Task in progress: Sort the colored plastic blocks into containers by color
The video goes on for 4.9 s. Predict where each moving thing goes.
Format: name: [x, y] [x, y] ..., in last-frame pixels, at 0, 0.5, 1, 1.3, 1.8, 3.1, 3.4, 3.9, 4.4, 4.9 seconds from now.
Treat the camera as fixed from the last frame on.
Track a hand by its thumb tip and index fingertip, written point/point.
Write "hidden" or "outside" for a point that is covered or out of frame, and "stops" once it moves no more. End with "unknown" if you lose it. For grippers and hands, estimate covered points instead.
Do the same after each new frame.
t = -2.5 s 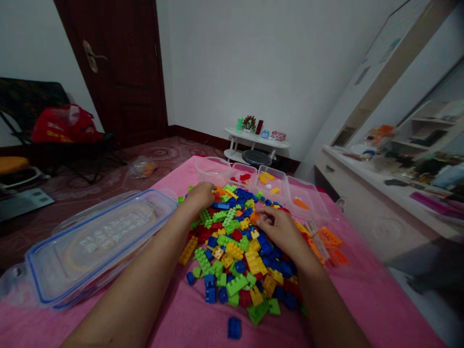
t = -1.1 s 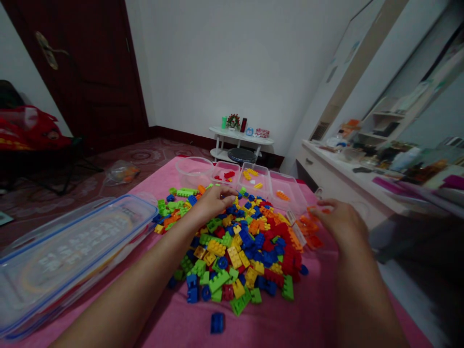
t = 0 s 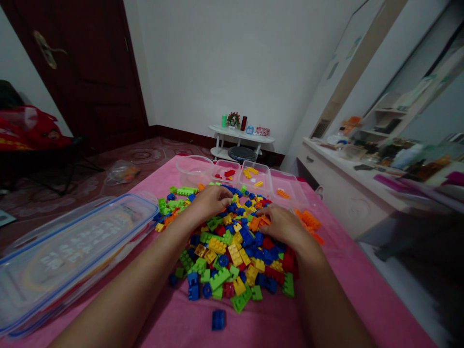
orange block: [260, 222] [294, 207] hidden hidden hidden hidden hidden hidden hidden hidden
orange block: hidden hidden hidden [255, 224] [255, 224] [319, 209] hidden hidden hidden hidden
green block: hidden hidden hidden hidden hidden hidden hidden hidden [224, 190] [242, 195]
left hand: [230, 200]/[234, 199] [231, 201]/[235, 200] [220, 191]/[224, 190] [196, 188]/[199, 186] [203, 207]/[200, 203] [205, 184]/[209, 182] [191, 197]/[200, 187] [200, 198]/[209, 188] [224, 196]/[226, 194] [249, 206]/[244, 206]
right hand: [265, 227]/[259, 215] [288, 211]/[291, 205] [274, 205]/[270, 195] [267, 213]/[255, 204] [261, 214]/[258, 209] [311, 209]/[310, 203] [292, 205]/[291, 199] [278, 203]/[276, 199] [253, 209]/[251, 195] [242, 213]/[239, 205]

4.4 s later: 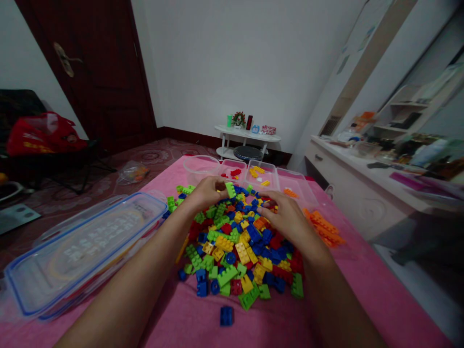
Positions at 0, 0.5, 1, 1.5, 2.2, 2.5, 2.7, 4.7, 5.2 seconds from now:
green block: [231, 189] [248, 193] [237, 206] [237, 206] hidden hidden hidden hidden hidden
small orange block: hidden [248, 207] [260, 198] [258, 199] [257, 199] [256, 201] [258, 205] hidden hidden
left hand: [230, 195]/[232, 193] [256, 205]/[250, 205] [228, 207]/[228, 208] [231, 209]/[228, 210] [243, 209]/[241, 208] [247, 207]/[245, 204] [250, 208]/[248, 204] [231, 164]/[236, 158] [258, 180]/[269, 178]
right hand: [260, 208]/[257, 194] [249, 212]/[246, 204] [259, 203]/[261, 201] [257, 204]/[258, 201] [256, 204]/[257, 200] [255, 206]/[254, 198] [253, 210]/[249, 201] [193, 222]/[190, 211] [167, 227]/[166, 202]

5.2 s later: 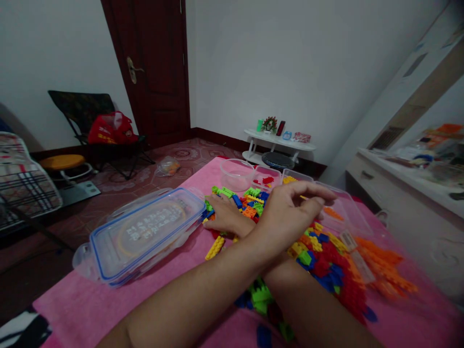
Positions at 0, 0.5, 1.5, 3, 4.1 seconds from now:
left hand: [323, 199]/[339, 199] [268, 177]/[278, 174] [242, 200]/[237, 194] [246, 219]/[253, 204] [213, 235]/[220, 227]
right hand: [204, 226]/[204, 201] [242, 220]/[241, 215] [246, 252]/[242, 247] [260, 250]/[256, 240] [257, 253]/[254, 242]

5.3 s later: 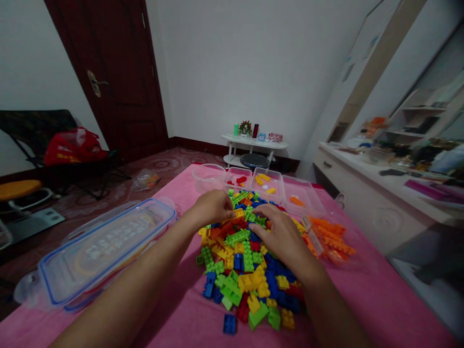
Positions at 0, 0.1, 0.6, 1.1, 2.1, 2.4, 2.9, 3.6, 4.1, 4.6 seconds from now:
long yellow block: [239, 213] [254, 215] [331, 205] [335, 236] [335, 236] [335, 236] hidden hidden [306, 195] [288, 188]
long orange block: hidden hidden hidden hidden hidden [247, 207] [295, 202] hidden hidden hidden
left hand: [232, 215]/[230, 215] [247, 217]/[244, 218] [248, 212]/[248, 213] [266, 235]/[271, 222] [235, 222]/[235, 222] [242, 211]/[242, 212] [257, 211]/[258, 211] [246, 198]/[249, 201] [244, 197]/[248, 199] [238, 189]/[242, 190]
right hand: [252, 223]/[250, 213] [249, 221]/[249, 203] [326, 206]/[330, 207] [289, 218]/[284, 208] [273, 217]/[271, 209] [263, 220]/[262, 203] [290, 207]/[291, 200] [333, 236]/[334, 237] [313, 189]/[316, 186] unknown

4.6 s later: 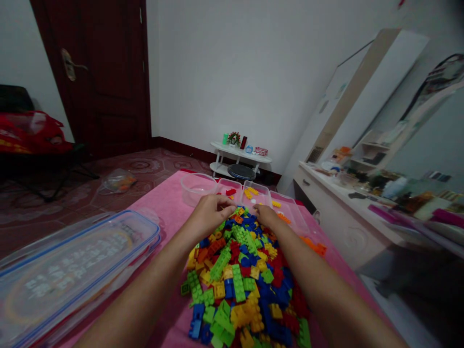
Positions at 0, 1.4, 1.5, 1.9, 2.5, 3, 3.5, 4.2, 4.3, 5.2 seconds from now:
yellow block: hidden hidden hidden hidden hidden hidden [256, 242] [258, 235] [262, 223] [255, 196]
left hand: [235, 208]/[238, 209] [235, 223]/[235, 227] [238, 233]/[236, 238] [250, 312]/[249, 293] [240, 259]/[244, 263] [241, 290]/[255, 278] [262, 256]/[255, 256] [256, 228]/[249, 235] [253, 223]/[248, 229] [241, 215]/[241, 217]

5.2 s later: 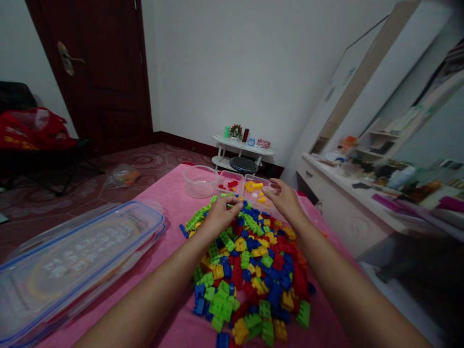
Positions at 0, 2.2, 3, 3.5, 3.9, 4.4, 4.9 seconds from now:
small orange block: hidden hidden hidden [235, 226] [238, 234] [282, 207] hidden
left hand: [243, 204]/[242, 206] [236, 211]/[235, 206] [236, 210]/[235, 207] [232, 210]/[233, 208] [233, 210]/[233, 209] [232, 210]/[234, 211] [247, 229]/[249, 222]

